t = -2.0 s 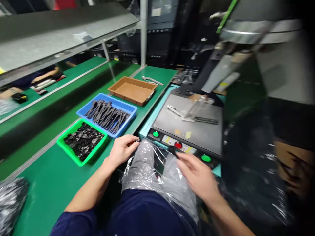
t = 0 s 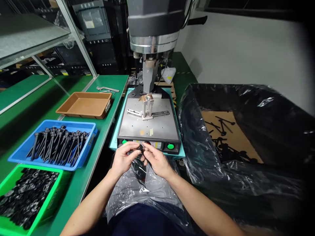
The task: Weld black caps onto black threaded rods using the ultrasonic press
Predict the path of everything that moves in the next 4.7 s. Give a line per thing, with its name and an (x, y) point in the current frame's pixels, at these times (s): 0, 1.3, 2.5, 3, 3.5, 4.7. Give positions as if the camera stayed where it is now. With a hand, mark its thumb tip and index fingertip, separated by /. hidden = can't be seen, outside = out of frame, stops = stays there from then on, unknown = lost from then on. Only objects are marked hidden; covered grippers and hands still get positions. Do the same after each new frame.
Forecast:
black threaded rod: (143, 153) (149, 105) stops
small black cap: (141, 147) (148, 96) stops
clear plastic film sheet: (144, 189) (144, 189) (144, 189) (143, 183) (141, 185) (86, 153)
left hand: (139, 152)/(140, 146) (126, 142)/(127, 139) (125, 147)/(125, 145) (120, 156)/(119, 157) (111, 160)/(108, 152) outside/(5, 114)
right hand: (144, 152)/(139, 145) (145, 98)/(146, 95) (166, 118)/(166, 117) (162, 160)/(161, 156) (163, 171)/(165, 171) (158, 128)/(159, 125)

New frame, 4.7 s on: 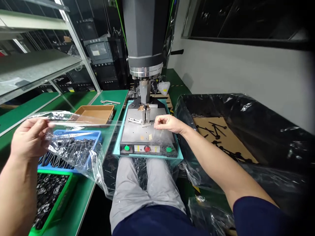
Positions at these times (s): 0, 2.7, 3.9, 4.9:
clear plastic film sheet: (101, 147) (145, 130) stops
left hand: (49, 120)/(48, 120) (109, 105)/(105, 110) (130, 147)/(129, 152) (127, 150)/(127, 157)
right hand: (154, 129)/(156, 127) (166, 101)/(166, 101) (169, 148)/(169, 155) (166, 154)/(168, 161)

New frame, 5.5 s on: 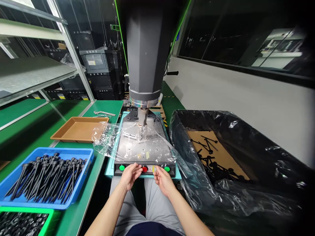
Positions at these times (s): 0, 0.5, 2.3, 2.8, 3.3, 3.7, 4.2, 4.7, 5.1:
black threaded rod: hidden hidden (142, 130) (146, 128) (157, 133) (157, 146) (148, 167) (143, 169) (140, 169)
small black cap: hidden hidden (143, 123) (150, 122) (167, 122) (166, 134) (150, 152) (143, 154) (139, 155)
clear plastic film sheet: (139, 144) (140, 148) hidden hidden (138, 175) (137, 172) stops
right hand: (156, 166)/(155, 167) (160, 167)/(160, 170) (143, 124)/(141, 123) (150, 124)/(150, 120) (169, 123)/(167, 122) (167, 136)/(164, 133) (151, 155)/(150, 152) (144, 155)/(144, 154) (139, 157)/(139, 154)

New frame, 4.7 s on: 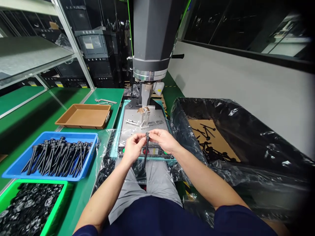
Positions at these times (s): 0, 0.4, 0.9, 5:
black threaded rod: (146, 149) (142, 150) (139, 150) hidden
small black cap: (147, 134) (143, 136) (140, 137) hidden
left hand: (147, 137)/(147, 136) (143, 138)/(143, 137) (140, 139)/(140, 138) (54, 192)/(50, 196)
right hand: (149, 135)/(147, 135) (144, 136)/(143, 135) (141, 138)/(140, 136) unknown

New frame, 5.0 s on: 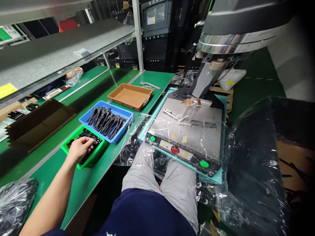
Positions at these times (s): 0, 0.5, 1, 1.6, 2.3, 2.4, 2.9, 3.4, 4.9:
black threaded rod: hidden hidden (252, 204) (172, 151) (171, 171) (174, 167) (170, 168) (168, 162) (181, 152)
small black cap: hidden (127, 133) (152, 137) (152, 143) (153, 148) (153, 147) (163, 154) (158, 148) (180, 139)
left hand: (95, 140)/(94, 142) (126, 135)/(123, 133) (152, 140)/(152, 134) (154, 152)/(157, 139) (155, 153)/(153, 147) (156, 153)/(156, 146) (163, 159)/(166, 153) (157, 153)/(160, 147) (178, 144)/(179, 139)

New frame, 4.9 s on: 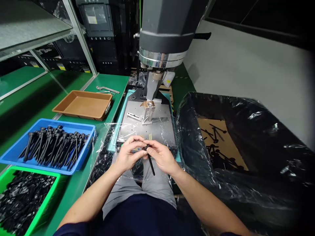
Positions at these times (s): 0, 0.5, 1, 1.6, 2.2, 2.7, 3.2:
clear plastic film sheet: (139, 149) (139, 149) (139, 149) (139, 149) (139, 149) (143, 148) (144, 131)
black threaded rod: (150, 160) (154, 106) (147, 110) stops
small black cap: (146, 147) (161, 99) (152, 105) (149, 103) stops
left hand: (146, 152)/(146, 147) (141, 158)/(145, 148) (139, 158)/(143, 151) (138, 158)/(142, 151) (129, 142)/(132, 138) (116, 127)/(118, 125) (110, 105)/(105, 105)
right hand: (147, 149)/(143, 143) (160, 101)/(162, 97) (152, 108)/(153, 104) (151, 103)/(150, 102) (163, 113)/(159, 107) (171, 118)/(171, 118) (175, 100)/(177, 100)

